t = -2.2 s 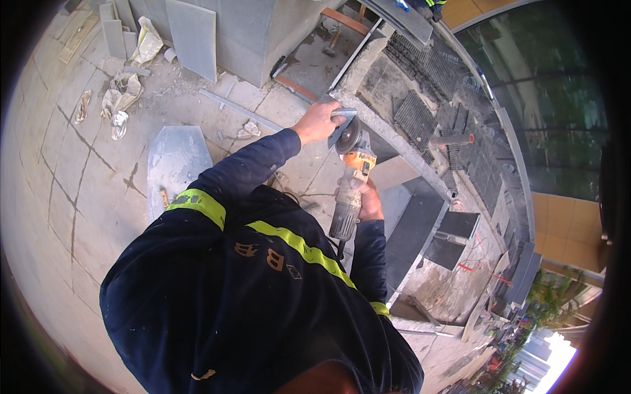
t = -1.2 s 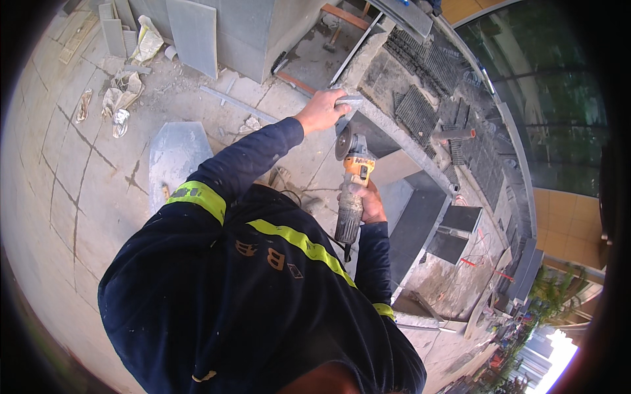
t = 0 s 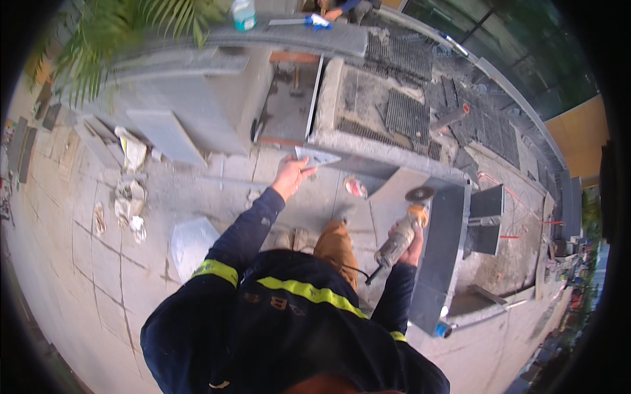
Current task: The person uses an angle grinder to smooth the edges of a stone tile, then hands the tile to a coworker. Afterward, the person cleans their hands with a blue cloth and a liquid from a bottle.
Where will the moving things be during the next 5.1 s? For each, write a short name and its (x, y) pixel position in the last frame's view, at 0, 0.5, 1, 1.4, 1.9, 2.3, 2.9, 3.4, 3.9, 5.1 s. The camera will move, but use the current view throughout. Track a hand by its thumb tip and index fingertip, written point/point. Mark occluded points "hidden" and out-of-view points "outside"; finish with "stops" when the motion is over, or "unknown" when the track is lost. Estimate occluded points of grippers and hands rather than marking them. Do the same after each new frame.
orange and grey angle grinder: (404, 230) (434, 210) (432, 206) (425, 201) (419, 193) (418, 190) (414, 202) (414, 194) (412, 214) (405, 295)
small triangular grey stone tile: (314, 157) (378, 78) outside outside outside outside outside hidden hidden hidden
left hand: (306, 156)/(304, 155) (370, 80)/(366, 76) outside outside outside outside outside outside (493, 39)/(499, 43) (410, 269)/(407, 267)
right hand: (415, 223)/(407, 218) (438, 210)/(429, 205) (436, 206)/(427, 200) (433, 205)/(429, 196) (430, 198)/(426, 190) (431, 195)/(425, 186) (428, 203)/(420, 196) (423, 205)/(411, 196) (420, 227)/(415, 219) (406, 297)/(406, 290)

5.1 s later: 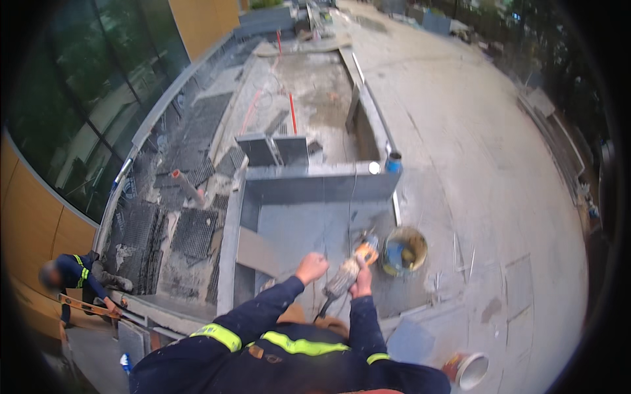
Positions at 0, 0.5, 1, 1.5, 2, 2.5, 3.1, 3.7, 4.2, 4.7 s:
orange and grey angle grinder: (352, 268) (336, 248) (313, 239) (301, 236) (306, 235) (306, 235) (310, 228) stops
left hand: (325, 265)/(324, 268) (333, 267)/(335, 268) (314, 262)/(310, 261) (309, 249)/(301, 249) (312, 247)/(303, 246) (312, 245)/(301, 245) (317, 239)/(314, 232) (336, 254)/(334, 255) (387, 251)/(386, 256) (440, 208)/(446, 210)
right hand: (357, 255)/(350, 256) (348, 242)/(334, 244) (329, 253)/(328, 259) (349, 280)/(353, 280) (357, 277)/(359, 275) (357, 275)/(358, 274) (347, 276)/(350, 276) (387, 272)/(389, 274) (398, 260)/(401, 262) (441, 224)/(435, 224)

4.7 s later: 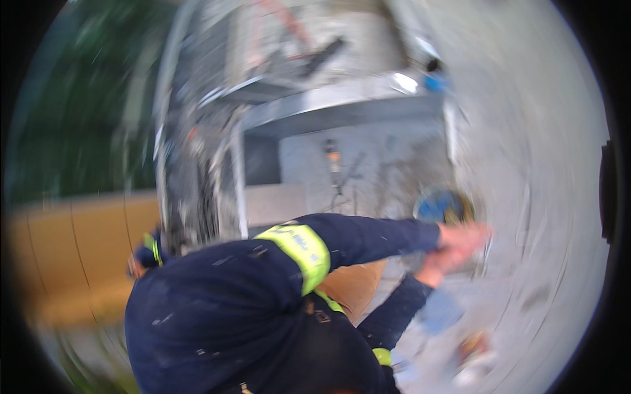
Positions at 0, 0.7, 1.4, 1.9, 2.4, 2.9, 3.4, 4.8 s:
left hand: (479, 228)/(494, 225) (257, 236)/(255, 225) (281, 291)/(284, 291) (336, 352)/(341, 352) (297, 342)/(301, 345) (295, 335)/(299, 335) (304, 336)/(309, 335) (289, 339)/(292, 338)
right hand: (475, 244)/(475, 228) (449, 199)/(456, 195) (360, 139)/(364, 136) (352, 183)/(355, 181) (354, 189)/(355, 188) (316, 236)/(321, 234) (304, 250)/(308, 250) (253, 248)/(255, 248)

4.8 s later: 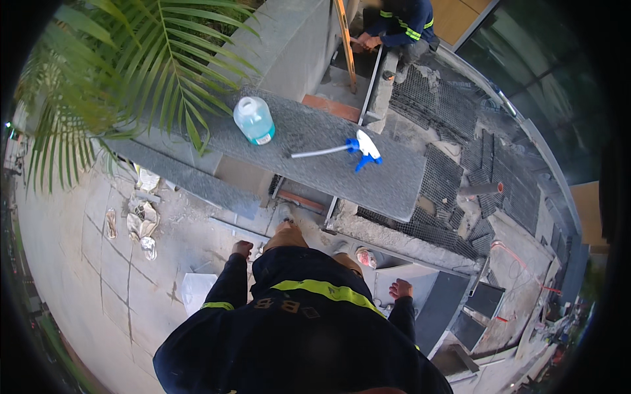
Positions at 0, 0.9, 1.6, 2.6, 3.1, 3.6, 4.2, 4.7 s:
left hand: (250, 243)/(250, 244) (239, 240)/(241, 240) (229, 233)/(229, 232) (240, 233)/(240, 233) (239, 233)/(241, 235) (248, 222)/(246, 222) (185, 240)/(184, 240) (203, 257)/(202, 256)
right hand: (395, 278)/(394, 279) (391, 251)/(390, 254) (378, 257)/(375, 260) (384, 266)/(381, 266) (382, 269)/(383, 265) (394, 257)/(394, 254) (569, 234)/(577, 215) unknown

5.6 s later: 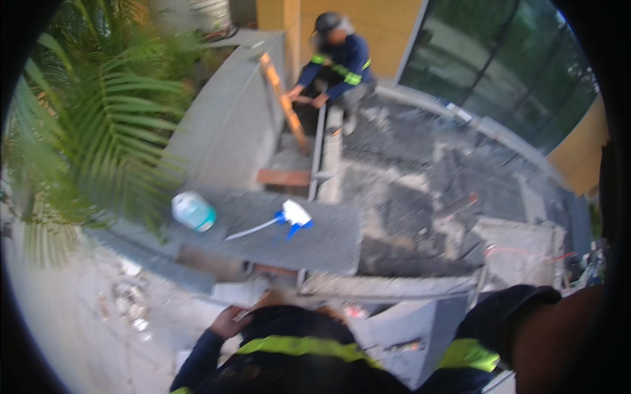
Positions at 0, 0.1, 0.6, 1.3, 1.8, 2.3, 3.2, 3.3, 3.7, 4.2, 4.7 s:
left hand: (249, 320)/(246, 313) (261, 314)/(260, 304) (434, 330)/(448, 317) (439, 324)/(452, 310) (439, 341)/(453, 326) (447, 356)/(461, 340) (218, 355)/(222, 342) (208, 356)/(210, 351) outside outside outside
right hand: (557, 250)/(562, 236) (555, 240)/(559, 226) (547, 228)/(551, 217) (556, 225)/(559, 216) (567, 209)/(569, 202) unknown

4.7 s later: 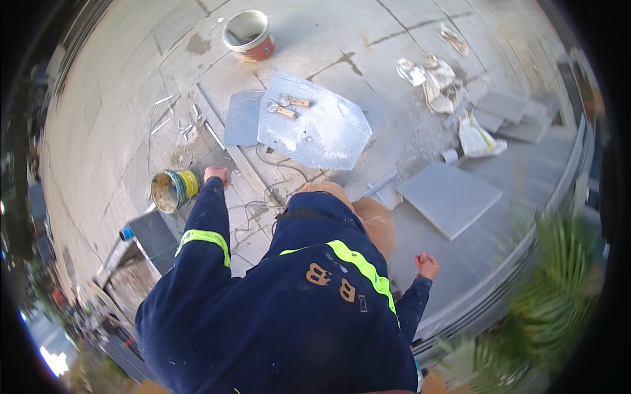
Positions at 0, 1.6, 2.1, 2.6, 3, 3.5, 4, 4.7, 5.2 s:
left hand: (228, 170)/(225, 171) outside outside outside unknown
right hand: (421, 254)/(421, 252) (454, 54)/(461, 62) outside unknown

